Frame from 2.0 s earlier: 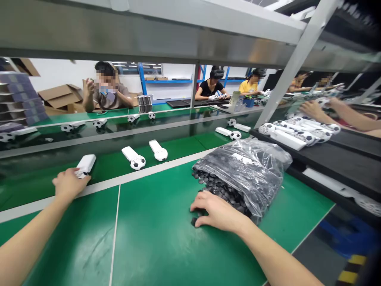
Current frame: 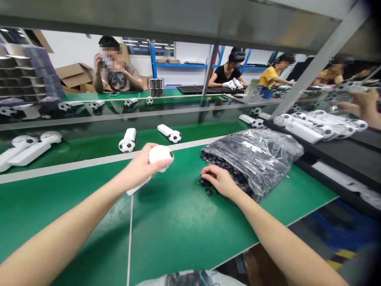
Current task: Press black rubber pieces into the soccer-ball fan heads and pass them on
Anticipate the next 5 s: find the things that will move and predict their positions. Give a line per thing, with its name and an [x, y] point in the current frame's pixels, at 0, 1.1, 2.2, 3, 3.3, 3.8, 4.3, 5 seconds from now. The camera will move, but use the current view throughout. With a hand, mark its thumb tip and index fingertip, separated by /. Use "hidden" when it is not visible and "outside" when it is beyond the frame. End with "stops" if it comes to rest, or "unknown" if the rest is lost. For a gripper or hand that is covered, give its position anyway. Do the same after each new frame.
white soccer-ball handheld fan: hidden [172, 185] [165, 181] [167, 182] [166, 181] [165, 180] [162, 172] [176, 177]
black rubber piece: [201, 176] [180, 191] [173, 189] [172, 191] [171, 190] hidden hidden hidden
black rubber piece: hidden hidden [196, 180] [190, 187] [185, 192] [183, 188] [175, 186] [167, 192]
black rubber piece: hidden hidden hidden hidden hidden hidden [207, 179] [197, 181]
right hand: [203, 175]/[202, 176] [180, 192]/[183, 174] [201, 181]/[194, 181] [191, 187]/[190, 189] [187, 190]/[187, 191] [183, 188]/[188, 186] [208, 179]/[207, 179] [198, 184]/[196, 182]

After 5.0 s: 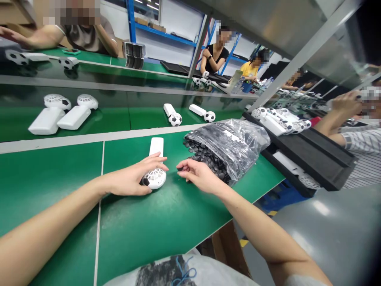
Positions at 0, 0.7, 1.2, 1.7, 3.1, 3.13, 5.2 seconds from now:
black rubber piece: [179, 169] [174, 175] [162, 182] [161, 180] [136, 172] [136, 171] hidden
left hand: [150, 188]/[168, 172] [162, 186]/[169, 171] unknown
right hand: [180, 172]/[178, 171] [177, 175]/[174, 177] [165, 182]/[166, 181] [161, 179]/[168, 177] [171, 176]/[169, 176] [173, 176]/[170, 176] [199, 158]/[195, 158]

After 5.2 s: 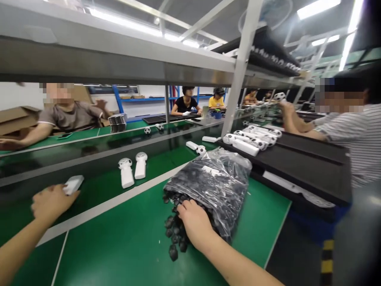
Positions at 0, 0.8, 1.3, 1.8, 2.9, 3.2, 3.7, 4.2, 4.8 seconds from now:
white soccer-ball handheld fan: [141, 165] [147, 178] [107, 263] [105, 272] [111, 266] [107, 270] [103, 258] [99, 260] [92, 262]
black rubber piece: hidden hidden [163, 225] [143, 254] [130, 266] [130, 267] [119, 266] [113, 268] [112, 270]
black rubber piece: hidden hidden hidden hidden hidden [169, 222] [164, 227] [139, 256] [125, 271]
right hand: [184, 212]/[181, 213] [180, 213]/[175, 213] [166, 224]/[161, 224] [145, 251]/[142, 253] [138, 255]/[140, 237] [171, 223]/[170, 219] [166, 228]/[163, 227] [140, 255]/[141, 261] [129, 266]/[126, 269]

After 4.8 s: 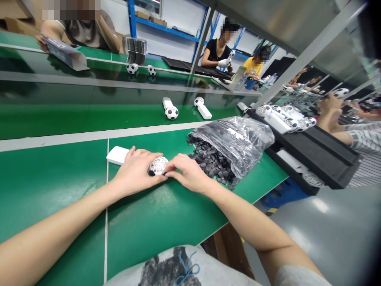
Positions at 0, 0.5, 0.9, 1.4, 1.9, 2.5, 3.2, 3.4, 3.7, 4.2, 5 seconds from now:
white soccer-ball handheld fan: [142, 162] [150, 160] [157, 160] [157, 161] [154, 159] [161, 158] [160, 144] [164, 141] [165, 146] [157, 151] [153, 153]
black rubber piece: [164, 175] [163, 177] [158, 180] [153, 180] hidden hidden hidden hidden hidden hidden hidden
black rubber piece: hidden hidden [191, 165] [185, 170] [164, 179] [164, 179] [166, 180] [163, 178] [162, 175] [142, 170] hidden
black rubber piece: hidden hidden hidden hidden hidden hidden hidden hidden hidden [191, 155] [161, 166]
left hand: [167, 177]/[163, 157] [166, 179]/[166, 160] [164, 182]/[167, 161] [161, 184]/[172, 168] [165, 182]/[172, 168] [165, 181]/[171, 166] [167, 180]/[171, 167] [164, 177]/[170, 164] [164, 179]/[163, 160] [145, 173]/[162, 158] [158, 173]/[158, 156]
right hand: [166, 174]/[166, 173] [169, 167]/[168, 157] [192, 166]/[191, 165] [187, 170]/[183, 169] [165, 179]/[168, 177] [163, 179]/[169, 176] [165, 180]/[171, 176] [164, 174]/[171, 173] [191, 154]/[190, 154] [192, 155]/[187, 154] [164, 167]/[161, 167]

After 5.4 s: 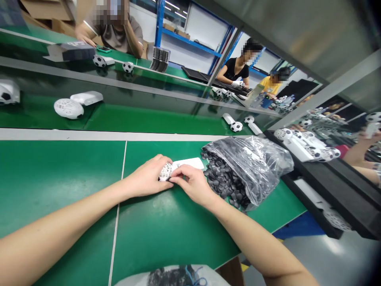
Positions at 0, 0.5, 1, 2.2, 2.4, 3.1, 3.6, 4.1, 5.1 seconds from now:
white soccer-ball handheld fan: [179, 168] [174, 161] [198, 122] stops
white soccer-ball handheld fan: [77, 104] [77, 104] [94, 104] [175, 179] [174, 181] [171, 184] [164, 197] [164, 197] [167, 182]
black rubber piece: [170, 180] [166, 172] hidden hidden hidden hidden hidden hidden hidden
black rubber piece: hidden hidden hidden hidden hidden [194, 173] [191, 183] [177, 186] [165, 190]
left hand: [172, 183]/[173, 166] [164, 177]/[170, 160] [132, 109]/[128, 101] [186, 187]/[176, 162] [181, 191]/[176, 162] [177, 191]/[178, 164] [179, 188]/[175, 163] [182, 190]/[177, 167] [159, 184]/[183, 173]
right hand: [172, 177]/[171, 179] [179, 179]/[178, 179] [208, 174]/[205, 170] [207, 171]/[204, 171] [210, 169]/[207, 170] [195, 174]/[192, 174] [193, 182]/[189, 184] [179, 186]/[184, 185] [199, 174]/[200, 174]

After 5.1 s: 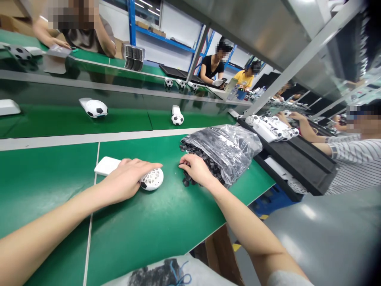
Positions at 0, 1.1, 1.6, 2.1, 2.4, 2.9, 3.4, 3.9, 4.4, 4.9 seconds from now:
white soccer-ball handheld fan: [137, 175] [136, 171] [136, 170] [136, 171] [136, 170] [136, 171] [142, 169] [148, 168] stops
black rubber piece: [180, 165] [158, 181] [157, 184] [164, 183] [156, 183] [155, 182] [151, 188] [145, 187] [142, 186] [142, 187]
black rubber piece: hidden hidden hidden hidden hidden hidden hidden hidden [186, 163] [172, 174]
left hand: [136, 180]/[161, 167] [162, 185]/[157, 163] [161, 187]/[157, 162] [161, 191]/[156, 162] [162, 189]/[156, 163] [161, 184]/[158, 170] [156, 194]/[161, 168] [152, 193]/[162, 174] stops
right hand: [180, 166]/[180, 166] [160, 179]/[161, 180] [161, 183]/[159, 186] [168, 183]/[164, 183] [160, 181]/[158, 183] [158, 182]/[162, 181] [182, 160]/[182, 161] [186, 163]/[186, 163] [187, 164]/[188, 162] [174, 172]/[171, 173]

